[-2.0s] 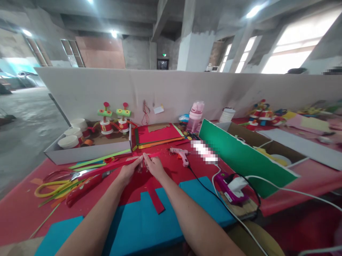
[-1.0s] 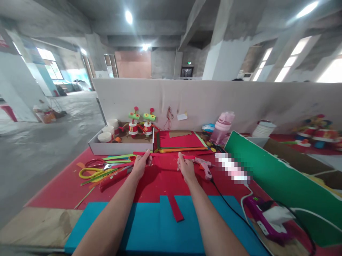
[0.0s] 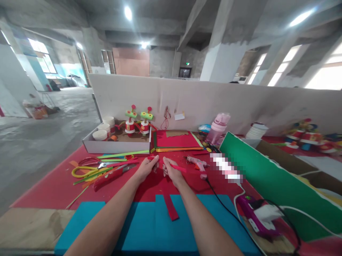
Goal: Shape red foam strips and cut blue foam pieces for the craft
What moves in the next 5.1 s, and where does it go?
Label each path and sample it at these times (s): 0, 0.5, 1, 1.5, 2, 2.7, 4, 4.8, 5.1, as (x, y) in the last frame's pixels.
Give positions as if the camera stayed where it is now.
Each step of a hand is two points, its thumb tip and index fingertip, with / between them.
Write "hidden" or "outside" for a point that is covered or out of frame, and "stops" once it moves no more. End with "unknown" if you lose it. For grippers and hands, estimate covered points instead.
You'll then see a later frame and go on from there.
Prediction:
narrow red foam strip: (168, 164) (188, 173) (165, 158) (162, 156) (158, 152) (175, 174) (168, 188) (167, 206) (162, 206)
left hand: (159, 156)/(157, 168) (145, 148)/(145, 158) (157, 155)/(152, 166) (148, 151)/(145, 162) (139, 148)/(135, 157) (156, 156)/(159, 156) (157, 157)/(156, 162) (161, 164)/(158, 165) (161, 164)/(158, 165)
right hand: (164, 157)/(165, 167) (172, 154)/(172, 164) (167, 156)/(168, 166) (176, 152)/(179, 164) (193, 149)/(189, 161) (169, 156)/(164, 167) (159, 162)/(156, 170) (163, 161)/(162, 163) (162, 161)/(162, 163)

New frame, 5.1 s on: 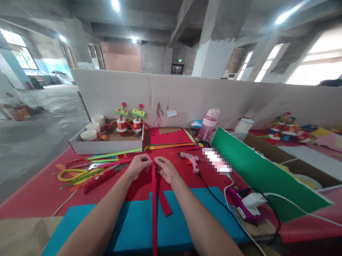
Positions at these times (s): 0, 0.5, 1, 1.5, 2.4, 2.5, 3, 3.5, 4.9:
narrow red foam strip: (155, 203) (169, 204) (166, 203) (166, 200) (161, 196) (163, 199) (162, 197) (168, 199) (160, 184)
left hand: (154, 161)/(150, 163) (152, 159)/(151, 160) (152, 156)/(148, 159) (152, 157)/(151, 159) (152, 157)/(150, 160) (151, 156)/(150, 161) (153, 155)/(151, 160) (152, 154)/(150, 159) (153, 158)/(151, 163)
right hand: (154, 159)/(155, 161) (154, 159)/(154, 161) (152, 159)/(149, 164) (154, 157)/(151, 163) (152, 159)/(153, 168) (152, 158)/(151, 166) (153, 158)/(152, 165) (151, 159)/(151, 162) (149, 160)/(148, 165)

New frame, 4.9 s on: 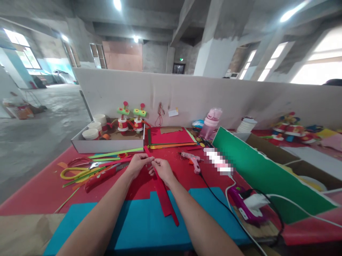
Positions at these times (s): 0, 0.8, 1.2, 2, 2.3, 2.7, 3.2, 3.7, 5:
narrow red foam strip: (161, 183) (160, 180) (155, 178) (135, 148) (125, 152) (126, 147) (123, 159) stops
left hand: (154, 158)/(152, 163) (153, 155)/(153, 159) (160, 164)/(159, 165) (155, 153)/(152, 165) (149, 150)/(146, 163) (151, 152)/(146, 164) (153, 156)/(150, 162) (154, 157)/(151, 163) (152, 155)/(147, 166)
right hand: (150, 160)/(149, 165) (157, 156)/(154, 157) (155, 157)/(155, 159) (156, 157)/(159, 160) (162, 151)/(158, 156) (156, 156)/(154, 163) (154, 159)/(153, 160) (154, 160)/(154, 162) (154, 159)/(155, 165)

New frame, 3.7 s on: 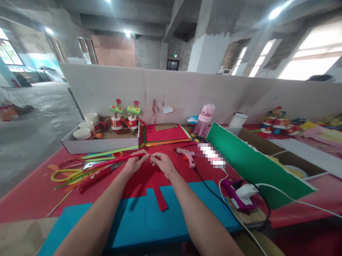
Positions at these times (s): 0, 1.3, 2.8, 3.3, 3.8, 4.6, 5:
narrow red foam strip: (118, 159) (118, 158) (136, 155) (141, 147) (145, 170) (138, 169) (137, 171)
left hand: (149, 155)/(147, 161) (147, 153)/(143, 163) (127, 143)/(129, 152) (117, 141)/(120, 148) (140, 149)/(141, 153) (140, 149)/(139, 154) (139, 150)/(137, 157)
right hand: (149, 158)/(150, 160) (150, 156)/(150, 162) (150, 161)/(153, 168) (153, 156)/(154, 164) (140, 157)/(138, 164) (141, 175)/(139, 183) (144, 185)/(141, 193)

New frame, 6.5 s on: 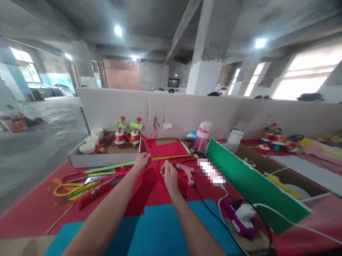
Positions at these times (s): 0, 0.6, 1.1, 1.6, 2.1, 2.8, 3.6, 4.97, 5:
wide red foam strip: (148, 183) (142, 174) (147, 176) (140, 157) (155, 161) (160, 182) (163, 200) (165, 216) (165, 216)
left hand: (152, 153)/(150, 158) (140, 171)/(141, 175) (148, 167)/(146, 172) (136, 164)/(134, 170) (149, 173)/(147, 178) (160, 202)/(157, 201) (147, 169)/(145, 172) (145, 180)/(147, 180) (145, 180)/(147, 180)
right hand: (167, 160)/(163, 170) (156, 170)/(153, 177) (147, 176)/(145, 171) (153, 170)/(149, 171) (167, 161)/(162, 161) (163, 165)/(159, 161) (148, 178)/(145, 186) (148, 186)/(145, 185) (148, 187)/(145, 184)

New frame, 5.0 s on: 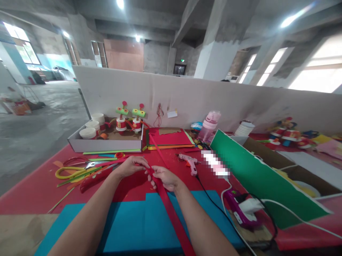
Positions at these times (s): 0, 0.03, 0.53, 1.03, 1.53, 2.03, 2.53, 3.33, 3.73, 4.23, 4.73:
wide red foam strip: (169, 209) (169, 209) (167, 211) (162, 207) (166, 194) (160, 167) (161, 169) (155, 167) (157, 167) (160, 172) (162, 171)
left hand: (147, 168)/(149, 168) (147, 168)/(149, 168) (146, 167)/(147, 167) (147, 165)/(145, 165) (144, 158)/(141, 159) (134, 151)/(131, 152) (132, 150)/(129, 151) (136, 154)/(135, 154) (137, 154)/(136, 155) (143, 158)/(142, 159) (144, 158)/(143, 159)
right hand: (150, 174)/(147, 173) (150, 175)/(147, 173) (148, 170)/(145, 174) (147, 169)/(146, 174) (150, 167)/(152, 166) (163, 166)/(164, 166) (172, 170)/(175, 174) (147, 164)/(152, 164) (149, 160)/(151, 163) (144, 166)/(150, 160) (147, 162)/(147, 161)

